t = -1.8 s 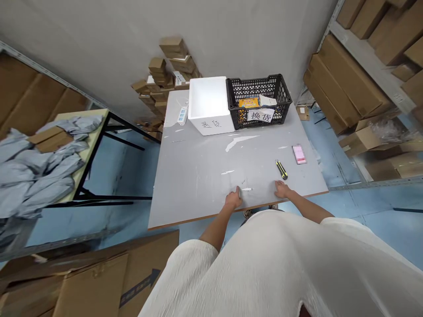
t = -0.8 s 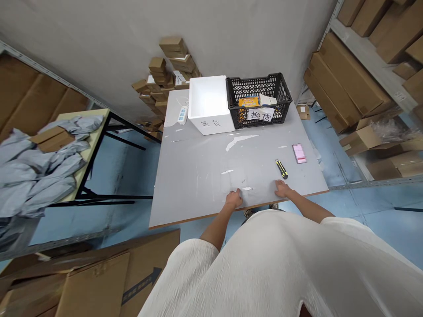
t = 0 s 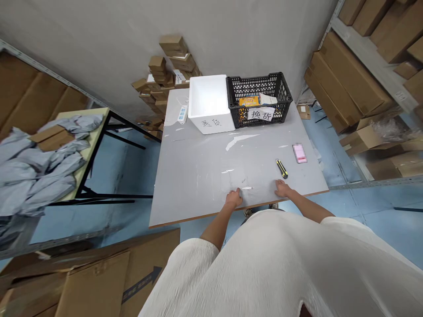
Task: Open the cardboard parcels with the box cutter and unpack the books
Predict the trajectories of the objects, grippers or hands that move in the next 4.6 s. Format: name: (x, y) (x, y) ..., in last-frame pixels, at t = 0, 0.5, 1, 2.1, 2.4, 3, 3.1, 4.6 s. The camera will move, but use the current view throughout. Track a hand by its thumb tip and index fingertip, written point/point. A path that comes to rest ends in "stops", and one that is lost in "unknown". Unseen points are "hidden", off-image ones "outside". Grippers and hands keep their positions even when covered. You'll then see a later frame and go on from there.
left hand: (240, 198)/(239, 191) (240, 199)/(239, 193) (238, 197)/(237, 190) (236, 204)/(231, 194) (218, 208)/(212, 200) (135, 280)/(121, 275) (111, 299)/(97, 295) outside
right hand: (276, 192)/(275, 181) (276, 193)/(274, 181) (276, 191)/(276, 181) (261, 188)/(257, 179) (240, 191)/(235, 182) (152, 249)/(137, 243) (130, 264)/(114, 259) outside

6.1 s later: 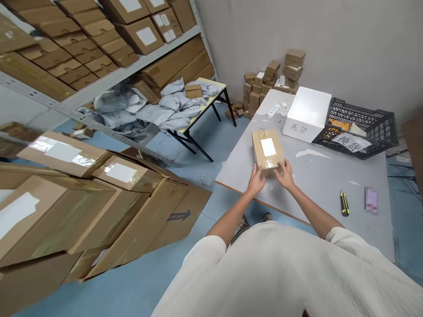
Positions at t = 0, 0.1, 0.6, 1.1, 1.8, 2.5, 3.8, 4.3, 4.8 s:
taped cardboard box with labels on two sides: (268, 151) (268, 150) (276, 147) stops
cardboard box with overlapping white labels: (40, 218) (40, 218) (40, 218) (40, 218) (38, 219) (39, 218) (234, 181) (250, 175) (266, 166)
left hand: (265, 178)/(263, 165) (262, 177)/(260, 165) (219, 190)/(213, 178) (144, 231)/(131, 221) (58, 245)/(24, 247) (64, 245)/(22, 246) (226, 206)/(222, 190) (240, 197)/(238, 182) (251, 185)/(253, 172)
right hand: (274, 169)/(277, 163) (271, 169)/(273, 162) (224, 180)/(223, 172) (143, 219)/(142, 208) (82, 208)/(74, 196) (79, 213)/(74, 195) (247, 197)/(251, 183) (260, 191)/(265, 178) (272, 185)/(278, 175)

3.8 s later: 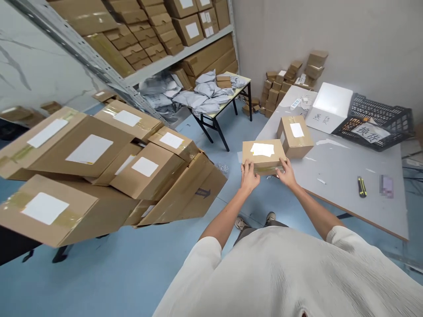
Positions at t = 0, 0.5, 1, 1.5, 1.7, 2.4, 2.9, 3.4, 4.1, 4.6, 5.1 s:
cardboard box with overlapping white labels: (264, 155) (275, 154) (289, 149) (292, 148) (292, 147) (295, 147) stops
cardboard box with one label and yellowish tape: (63, 211) (63, 211) (63, 211) (63, 211) (63, 211) (63, 211) (63, 211) (68, 209) (54, 222) (102, 192) (223, 152)
left hand: (257, 174)/(253, 161) (267, 170)/(265, 158) (276, 162)/(278, 151) (278, 159)/(282, 150) (274, 157)/(277, 148) (207, 180)/(204, 166) (134, 221)/(120, 210) (100, 227)/(74, 228) (85, 253)/(48, 251) (128, 231)/(98, 222) (231, 182)/(223, 167)
right hand: (276, 168)/(279, 158) (286, 165)/(290, 156) (296, 162)/(301, 155) (300, 159)/(302, 155) (292, 154)/(292, 149) (213, 169)/(210, 164) (133, 206)/(129, 199) (103, 213)/(89, 203) (84, 247)/(78, 222) (130, 225)/(128, 199) (235, 178)/(238, 160)

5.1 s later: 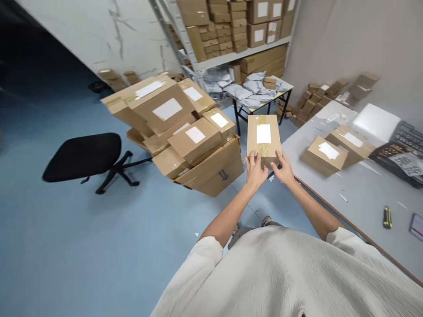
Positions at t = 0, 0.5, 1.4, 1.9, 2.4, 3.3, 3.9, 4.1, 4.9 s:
cardboard box with overlapping white labels: (325, 156) (325, 156) (325, 156) (325, 156) (325, 156) (325, 156) (325, 156) (325, 156) (337, 170)
cardboard box with one label and yellowish tape: (264, 139) (291, 147) (313, 148) (317, 147) (306, 136) (302, 142) (302, 139) (302, 136) (301, 134)
left hand: (264, 166)/(261, 152) (284, 167)/(286, 156) (300, 162)/(305, 154) (308, 162)/(316, 156) (300, 148)/(302, 143) (286, 143)/(292, 140) (288, 145)/(293, 143) (295, 147)/(300, 145) (327, 172)/(333, 169)
right hand: (270, 163)/(275, 149) (292, 166)/(297, 158) (305, 162)/(314, 160) (315, 160)/(320, 158) (301, 150)/(306, 144) (299, 155)/(305, 152) (299, 153)/(303, 150) (304, 155)/(307, 153) (347, 178)/(352, 177)

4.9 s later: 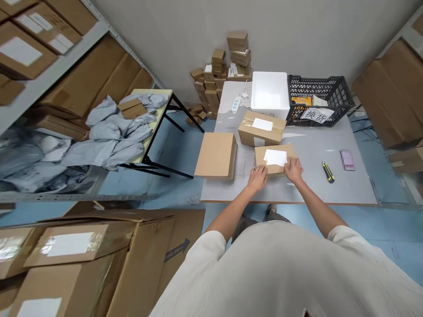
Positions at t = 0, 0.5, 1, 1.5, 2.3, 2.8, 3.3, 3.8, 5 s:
taped cardboard box with labels on two sides: (262, 129) (262, 129) (262, 129) (262, 129) (262, 129) (261, 125) (263, 126) (273, 130) (307, 158)
cardboard box with overlapping white labels: (275, 159) (264, 161) (254, 162) (247, 160) stops
left hand: (266, 178)/(269, 169) (264, 173)/(262, 164) (261, 186)/(256, 166) (249, 178)/(252, 168) (268, 159)/(270, 150) (276, 142)/(274, 136) (278, 143)/(276, 136) (285, 149)/(285, 141) (300, 174)/(302, 168)
right hand: (285, 166)/(289, 159) (280, 166)/(280, 160) (272, 173)/(271, 166) (260, 172)/(258, 164) (279, 152)/(278, 146) (279, 131)/(278, 125) (279, 133)/(278, 125) (289, 135)/(288, 128) (315, 170)/(315, 163)

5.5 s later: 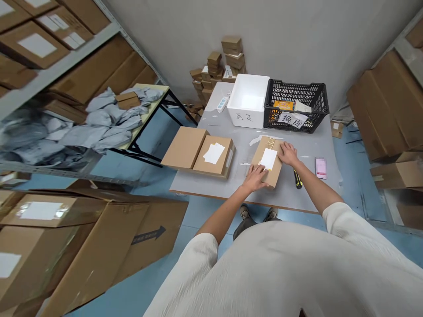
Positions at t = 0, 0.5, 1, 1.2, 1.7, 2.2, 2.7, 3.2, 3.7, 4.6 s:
left hand: (267, 185)/(269, 173) (258, 183)/(265, 169) (248, 167)/(252, 160) (254, 166)/(255, 159) (261, 168)/(262, 157) (263, 165)/(258, 151) (256, 160)/(251, 143) (255, 156)/(253, 152) (255, 167)/(252, 158) (258, 156)/(254, 143)
right hand: (278, 154)/(279, 146) (288, 156)/(292, 152) (294, 162)/(298, 160) (293, 160)/(295, 153) (283, 166)/(285, 158) (279, 164)/(289, 154) (284, 161)/(298, 150) (291, 161)/(295, 158) (288, 172)/(294, 163) (288, 159)/(295, 150)

